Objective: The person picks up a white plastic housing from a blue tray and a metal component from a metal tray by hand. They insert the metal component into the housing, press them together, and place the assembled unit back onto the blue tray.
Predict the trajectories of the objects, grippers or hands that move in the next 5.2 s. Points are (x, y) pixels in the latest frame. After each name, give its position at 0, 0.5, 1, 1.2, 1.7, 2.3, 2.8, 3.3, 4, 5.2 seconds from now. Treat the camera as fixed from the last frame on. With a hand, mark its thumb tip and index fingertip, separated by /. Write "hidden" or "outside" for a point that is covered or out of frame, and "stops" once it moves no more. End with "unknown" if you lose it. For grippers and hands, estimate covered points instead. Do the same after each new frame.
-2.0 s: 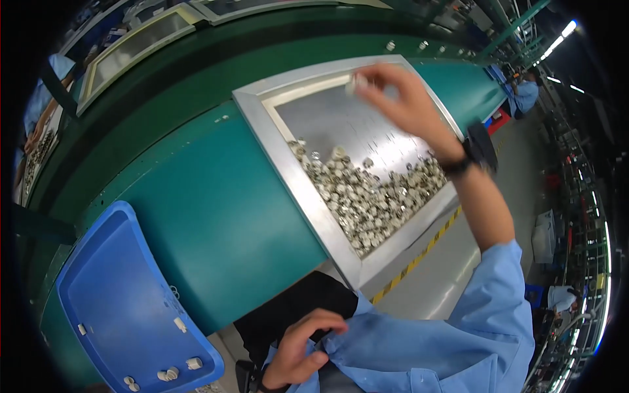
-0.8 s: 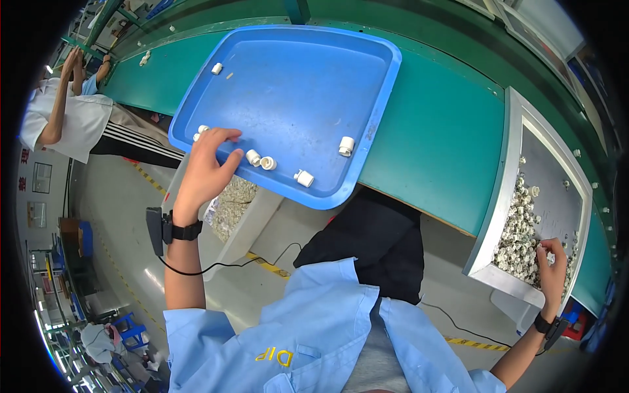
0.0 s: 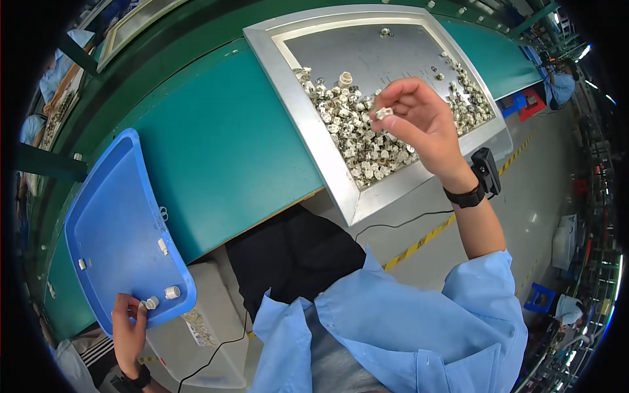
white plastic housing: (142, 306) (162, 343) (246, 296) (244, 292) (249, 299) (250, 303) (257, 303) (257, 298) (261, 300) (264, 299)
small metal and plastic component: (382, 114) (308, 206) (260, 289) (260, 287) (271, 273) (268, 278) (268, 278) (268, 273) (273, 274) (280, 266)
left hand: (140, 310)/(137, 307) (149, 332)/(168, 335) (255, 285)/(274, 283) (258, 279)/(268, 267) (265, 282)/(265, 268) (277, 284)/(264, 270) (282, 276)/(258, 269) (276, 272)/(258, 268) (274, 276)/(260, 264) (277, 272)/(266, 261)
right hand: (384, 120)/(376, 92) (321, 214)/(294, 179) (284, 270)/(248, 280) (277, 272)/(250, 276) (276, 274)/(271, 265) (278, 277)/(272, 267) (277, 278)/(277, 262) (278, 270)/(268, 262) (280, 282)/(260, 261) (286, 272)/(275, 257)

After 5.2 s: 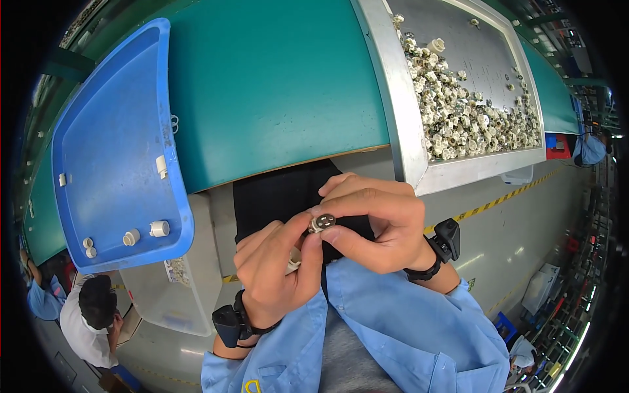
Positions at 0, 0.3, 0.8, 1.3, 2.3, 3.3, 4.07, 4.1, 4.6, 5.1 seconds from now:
white plastic housing: (293, 263) (296, 257) (292, 257) (275, 262) (276, 272) (305, 250) (316, 247) (315, 245) (316, 246) (314, 241)
small metal and plastic component: (321, 223) (323, 216) (322, 216) (296, 257) (290, 268) (304, 246) (320, 235) (319, 233) (318, 235) (315, 229)
left hand: (312, 230)/(306, 213) (316, 226)/(311, 208) (314, 224)/(307, 210) (245, 284)/(267, 220) (251, 313)/(249, 235) (281, 241)/(271, 211) (314, 257)/(319, 213) (314, 256)/(322, 217) (320, 250)/(335, 234) (329, 243)/(325, 238)
right hand: (327, 233)/(321, 211) (330, 227)/(324, 210) (332, 224)/(324, 205) (306, 261)/(301, 246) (300, 268)/(293, 257) (311, 270)/(305, 241) (313, 245)/(317, 220) (311, 246)/(316, 219) (319, 242)/(320, 224) (327, 240)/(322, 215)

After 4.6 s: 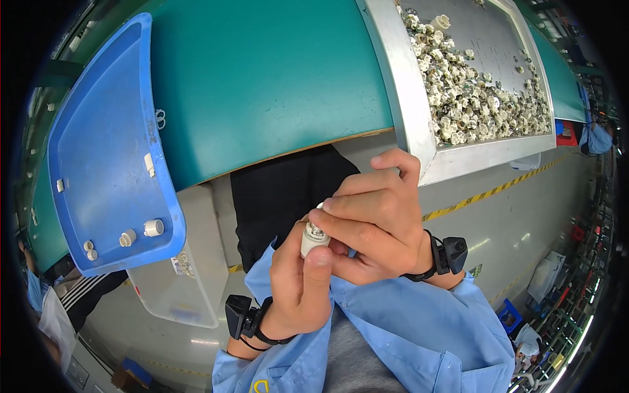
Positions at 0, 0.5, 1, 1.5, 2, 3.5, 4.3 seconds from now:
white plastic housing: (314, 242) (313, 236) (311, 226) (311, 249) (304, 242) outside outside
small metal and plastic component: (316, 230) (314, 223) (311, 213) (306, 238) (298, 228) outside outside
left hand: (318, 247)/(335, 227) (329, 238)/(326, 231) (324, 231)/(324, 235) (291, 245)/(336, 231) (275, 232)/(322, 243) (92, 207)/(90, 204) (93, 245)/(84, 238)
right hand: (318, 237)/(317, 218) (326, 235)/(320, 209) (323, 227)/(312, 203) (325, 241)/(313, 221) (312, 236)/(302, 213) (498, 62)/(493, 43) (494, 61)/(494, 61)

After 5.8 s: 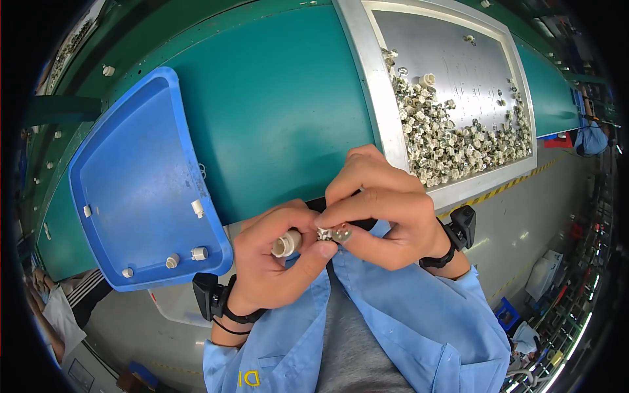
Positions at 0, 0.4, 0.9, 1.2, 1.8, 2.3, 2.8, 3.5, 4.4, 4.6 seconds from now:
white plastic housing: (286, 244) (292, 248) (304, 217) (305, 221) (314, 233) (309, 218) (319, 219) (312, 229) (306, 230) (303, 218)
small metal and plastic component: (331, 234) (335, 246) (325, 214) (322, 215) (331, 228) (319, 207) (321, 203) (307, 221) (302, 222) (302, 210)
left hand: (332, 245)/(323, 230) (340, 259)/(328, 246) (319, 230)/(307, 194) (321, 228)/(299, 191) (333, 242)/(315, 207) (326, 219)/(298, 195) (327, 235)/(314, 208) (308, 236)/(330, 217) (293, 226)/(322, 234) (295, 216)/(318, 227)
right hand: (341, 232)/(329, 222) (342, 245)/(324, 237) (330, 223)/(317, 209) (333, 220)/(323, 206) (336, 238)/(330, 226) (326, 233)/(320, 203) (320, 227)/(324, 193) (318, 232)/(315, 211) (308, 239)/(313, 219) (306, 228)/(314, 211)

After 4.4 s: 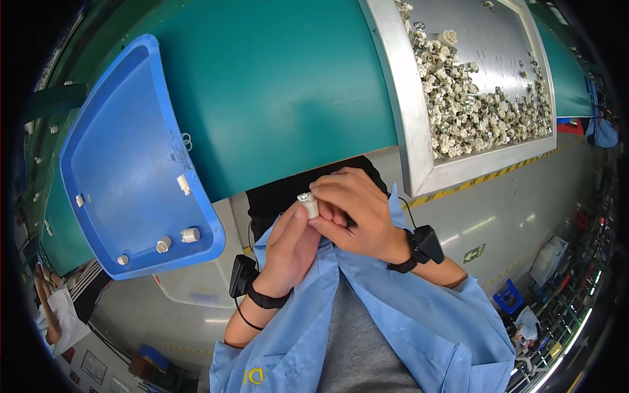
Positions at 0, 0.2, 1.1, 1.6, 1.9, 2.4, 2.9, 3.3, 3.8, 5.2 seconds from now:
white plastic housing: (309, 207) (306, 193) (306, 187) (440, 198) outside outside outside outside outside hidden
small metal and plastic component: (305, 197) (304, 184) (303, 180) (452, 196) (474, 31) outside outside outside outside hidden
white plastic housing: (184, 184) (184, 184) (184, 184) (184, 184) (184, 184) (184, 184) (192, 183) (196, 199) (204, 226) (302, 234)
left hand: (293, 203)/(328, 212) (296, 191)/(324, 203) (291, 185)/(320, 190) (354, 258)/(383, 222) (297, 299)/(333, 232) (154, 244)/(144, 234) (193, 193)/(189, 177) (192, 193)/(190, 184) (201, 207)/(219, 205) (353, 237)/(334, 218)
right hand: (312, 217)/(316, 194) (310, 205)/(318, 184) (308, 202)/(311, 181) (448, 197)/(450, 162) outside (498, 15)/(495, 5) (492, 106)/(493, 98) (490, 105)/(488, 93) (497, 111)/(493, 99) (371, 227)/(375, 217)

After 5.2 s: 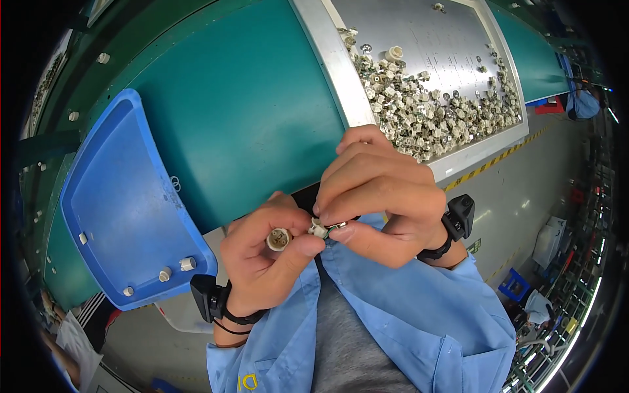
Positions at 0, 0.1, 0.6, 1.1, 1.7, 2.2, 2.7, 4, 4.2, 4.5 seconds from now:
white plastic housing: (279, 240) (281, 242) (288, 249) (277, 243) (272, 258) (272, 235) (288, 227) (283, 219) (286, 223) (280, 227)
small metal and plastic component: (322, 229) (323, 231) (328, 233) (306, 232) (287, 253) (280, 225) (291, 214) (282, 214) stops
left hand: (322, 238)/(306, 225) (329, 244)/(309, 229) (333, 239)/(314, 226) (284, 257)/(263, 189) (233, 176)/(320, 202) (242, 178)/(302, 187) (264, 218)/(311, 197) (268, 227)/(312, 202) (266, 222)/(306, 207) (263, 226)/(304, 220)
right hand: (333, 228)/(333, 218) (336, 231)/(334, 222) (346, 237)/(324, 220) (319, 233)/(302, 221) (305, 251)/(286, 242) (306, 253)/(282, 224) (294, 228)/(294, 204) (298, 225)/(302, 216) (296, 222)/(296, 210) (291, 232)/(285, 213)

